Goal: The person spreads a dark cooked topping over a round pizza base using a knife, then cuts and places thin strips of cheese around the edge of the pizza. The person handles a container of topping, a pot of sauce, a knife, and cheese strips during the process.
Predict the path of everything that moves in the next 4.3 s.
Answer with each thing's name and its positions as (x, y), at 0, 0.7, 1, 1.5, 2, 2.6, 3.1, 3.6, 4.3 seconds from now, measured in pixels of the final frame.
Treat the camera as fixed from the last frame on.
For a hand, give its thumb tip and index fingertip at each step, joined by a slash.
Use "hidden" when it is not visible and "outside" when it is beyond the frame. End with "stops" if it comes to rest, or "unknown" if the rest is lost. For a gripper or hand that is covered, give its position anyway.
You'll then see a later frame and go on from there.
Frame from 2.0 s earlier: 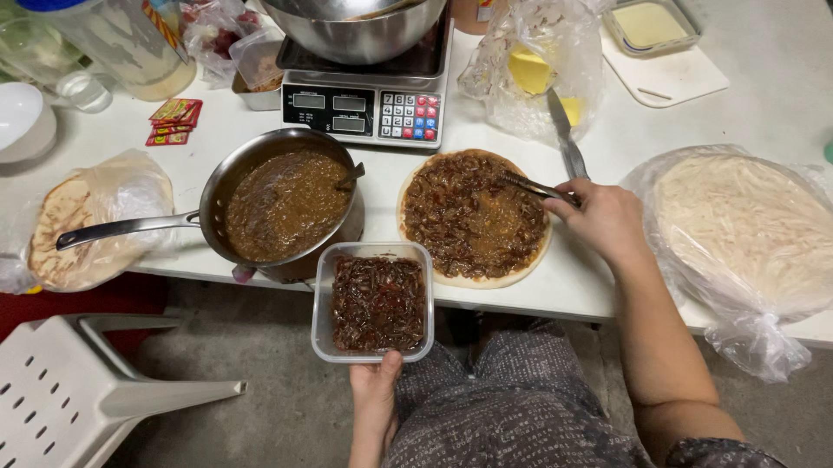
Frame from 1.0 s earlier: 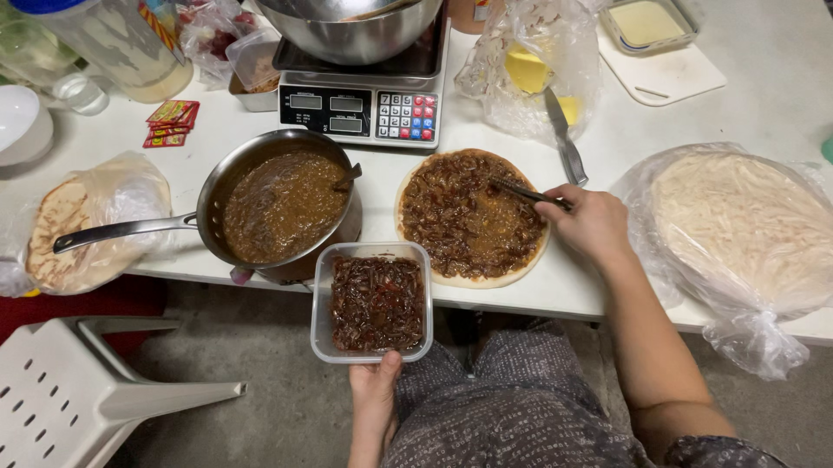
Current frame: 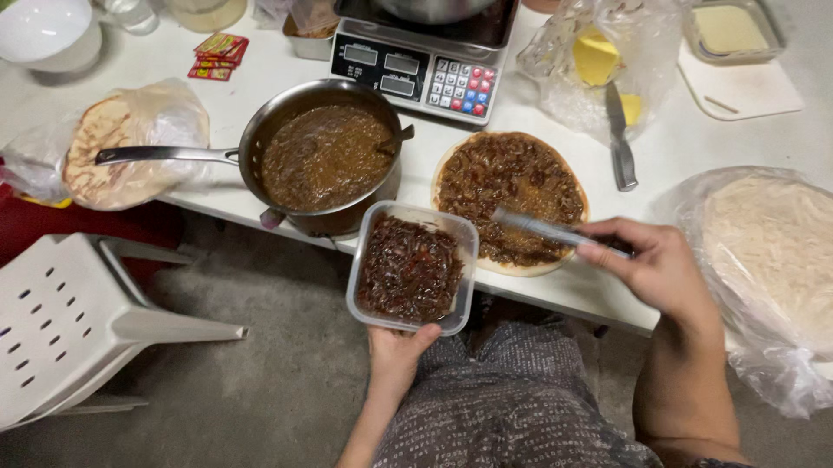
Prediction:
metal tongs with black grips: (557, 231) (513, 257) (570, 211) (571, 204) (564, 204) (568, 216) (479, 270) (566, 234) (572, 234)
left hand: (434, 327)/(401, 290) (441, 329)/(397, 286) (432, 329)/(399, 287) (430, 325)/(403, 286) (429, 325)/(395, 286) (434, 326)/(399, 286) (451, 332)/(395, 285) (437, 327)/(398, 285) (434, 327)/(399, 286)
right hand: (576, 248)/(573, 226) (529, 269)/(532, 255) (582, 227)/(593, 218) (576, 220)/(589, 214) (566, 220)/(580, 211) (577, 232)/(591, 221) (499, 289)/(510, 266) (585, 256)/(588, 241) (580, 248)/(592, 240)

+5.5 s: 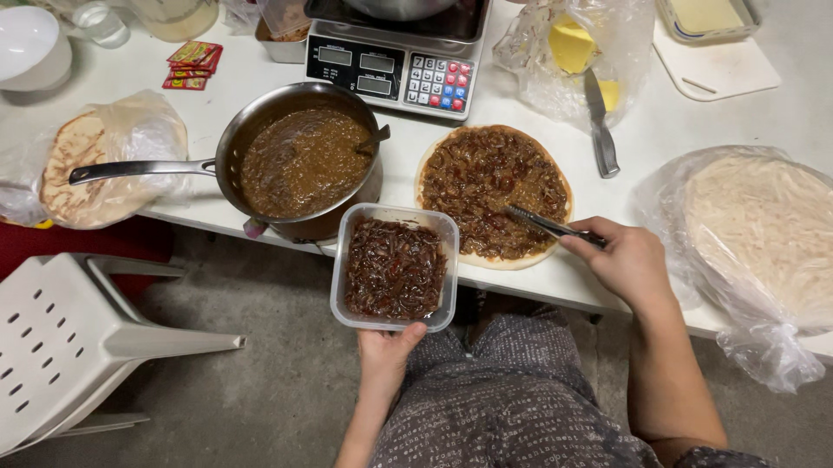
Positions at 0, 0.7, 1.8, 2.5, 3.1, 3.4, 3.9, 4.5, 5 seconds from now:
metal tongs with black grips: (554, 226) (544, 232) (475, 260) (560, 210) (556, 206) (539, 215) (552, 209) (536, 214) (539, 214)
left hand: (423, 326)/(390, 289) (421, 326)/(391, 288) (440, 332)/(392, 288) (428, 328)/(396, 292) stops
right hand: (562, 241)/(572, 231) (557, 248)/(566, 239) (490, 280)/(502, 254) (574, 226)/(585, 215) (567, 220)/(579, 211) (547, 226)/(560, 215) (564, 224)/(575, 217) (543, 228)/(557, 218) (548, 229)/(561, 218)

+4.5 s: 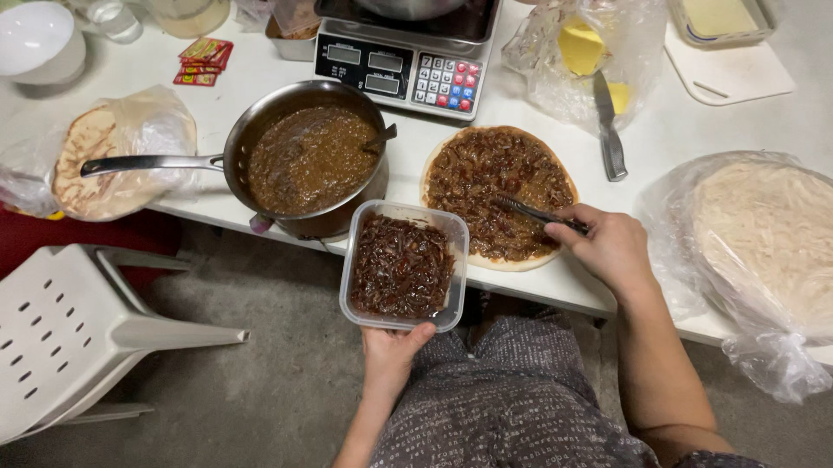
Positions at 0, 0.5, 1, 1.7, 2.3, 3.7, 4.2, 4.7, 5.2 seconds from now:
metal tongs with black grips: (541, 216) (545, 216) (499, 266) (565, 220) (581, 200) (488, 261) (492, 261) (567, 217) (574, 209)
right hand: (548, 231)/(562, 220) (554, 231)/(567, 221) (522, 289)/(524, 260) (587, 245)/(592, 228) (587, 215)/(605, 207) (496, 284)/(502, 253) (507, 274)/(510, 257) (576, 232)/(590, 224) (579, 224)/(592, 215)

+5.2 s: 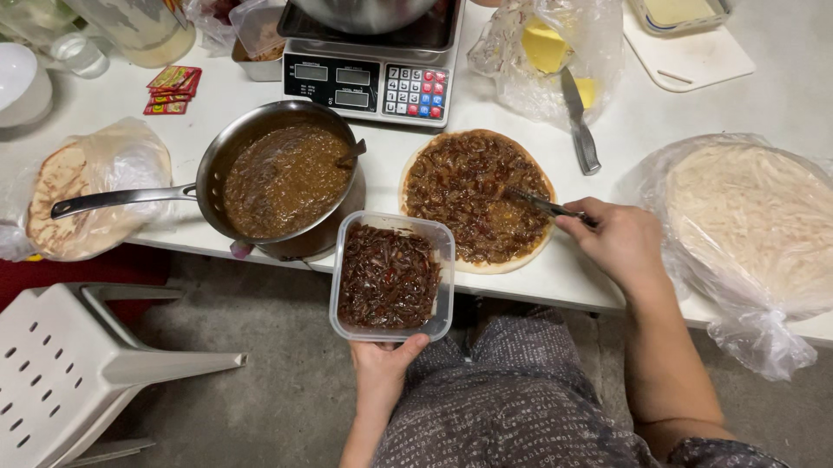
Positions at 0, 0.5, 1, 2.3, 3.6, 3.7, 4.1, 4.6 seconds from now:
metal tongs with black grips: (551, 207) (546, 208) (556, 209) (454, 275) (549, 228) (553, 225) (548, 230) (498, 267)
left hand: (426, 337)/(387, 301) (425, 337)/(391, 300) (423, 338)/(384, 301) (437, 338)/(365, 304) (424, 337)/(385, 297) (423, 337)/(382, 297) stops
right hand: (557, 221)/(569, 211) (550, 221)/(564, 211) (561, 222)/(574, 213) (479, 287)/(486, 274) (556, 241)/(567, 228) (560, 239)/(573, 227) (557, 243)/(568, 230) (520, 286)/(520, 263)

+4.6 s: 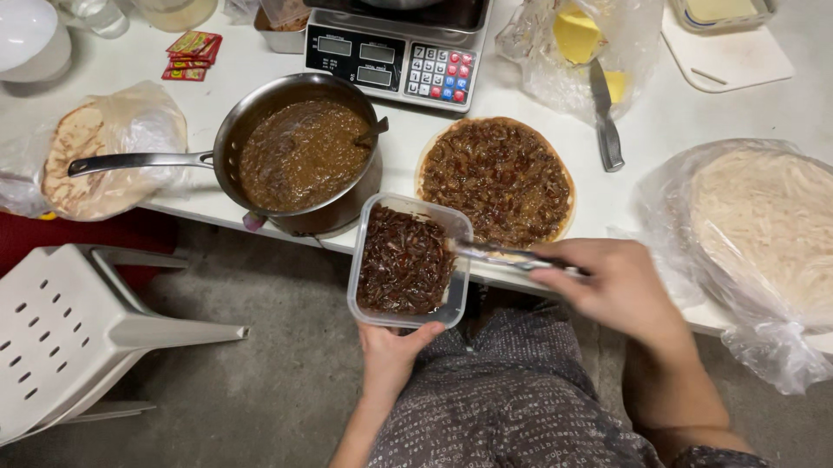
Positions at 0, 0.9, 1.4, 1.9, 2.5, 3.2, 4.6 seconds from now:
metal tongs with black grips: (514, 257) (578, 232) (586, 229) (573, 233) (484, 268) (595, 218) (488, 250)
left hand: (440, 325)/(393, 286) (434, 325)/(398, 284) (433, 324)/(386, 282) (431, 324)/(394, 282) (446, 326)/(384, 284) (432, 325)/(404, 289) (448, 327)/(375, 288)
right hand: (535, 278)/(536, 255) (593, 248)/(601, 233) (599, 249)/(609, 241) (582, 247)/(593, 238) (502, 287)/(522, 277) (604, 234)/(619, 229) (504, 265)/(521, 260)

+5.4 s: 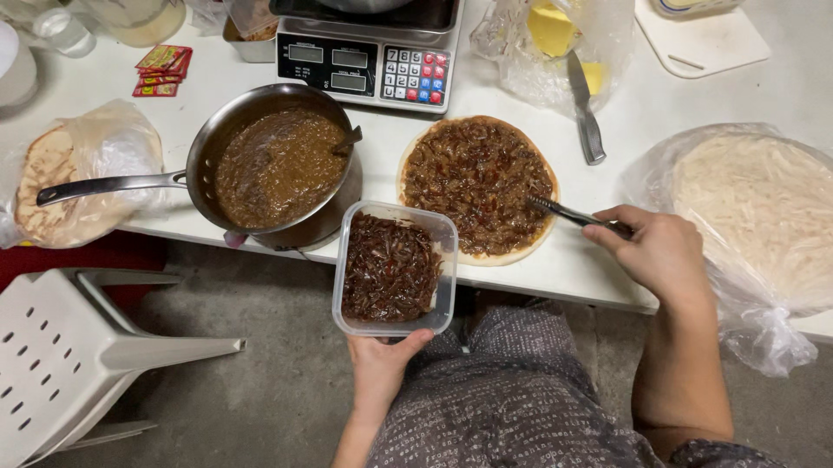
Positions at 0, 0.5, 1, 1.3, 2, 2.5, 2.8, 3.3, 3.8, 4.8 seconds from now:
clear square plastic container of dark topping: (396, 269) (393, 269) (388, 271) (379, 271) (377, 294) (149, 164) (128, 92) (172, 101) (174, 96) (200, 102)
metal tongs with black grips: (578, 217) (569, 224) (568, 229) (567, 215) (431, 278) (167, 108) (115, 32) (167, 81) (199, 92) (218, 99)
steel knife with gray handle: (584, 108) (584, 108) (584, 108) (584, 108) (584, 108) (584, 108) (584, 108) (584, 108) (586, 102) (632, 193)
left hand: (431, 333)/(390, 292) (428, 332)/(401, 298) (421, 330)/(388, 293) (400, 325)/(372, 295) (380, 348)/(361, 310) (61, 221)/(119, 188) (91, 94)/(126, 83) (169, 111)/(182, 105) (159, 80)/(143, 63) (580, 89)/(573, 90)
right hand: (586, 234)/(605, 226) (577, 239)/(590, 232) (580, 243)/(592, 232) (584, 242)/(597, 214) (417, 337)/(416, 269) (552, 255)/(566, 203) (659, 264)/(684, 220) (732, 284)/(765, 254) (592, 146)/(594, 126) (617, 225)/(617, 221)

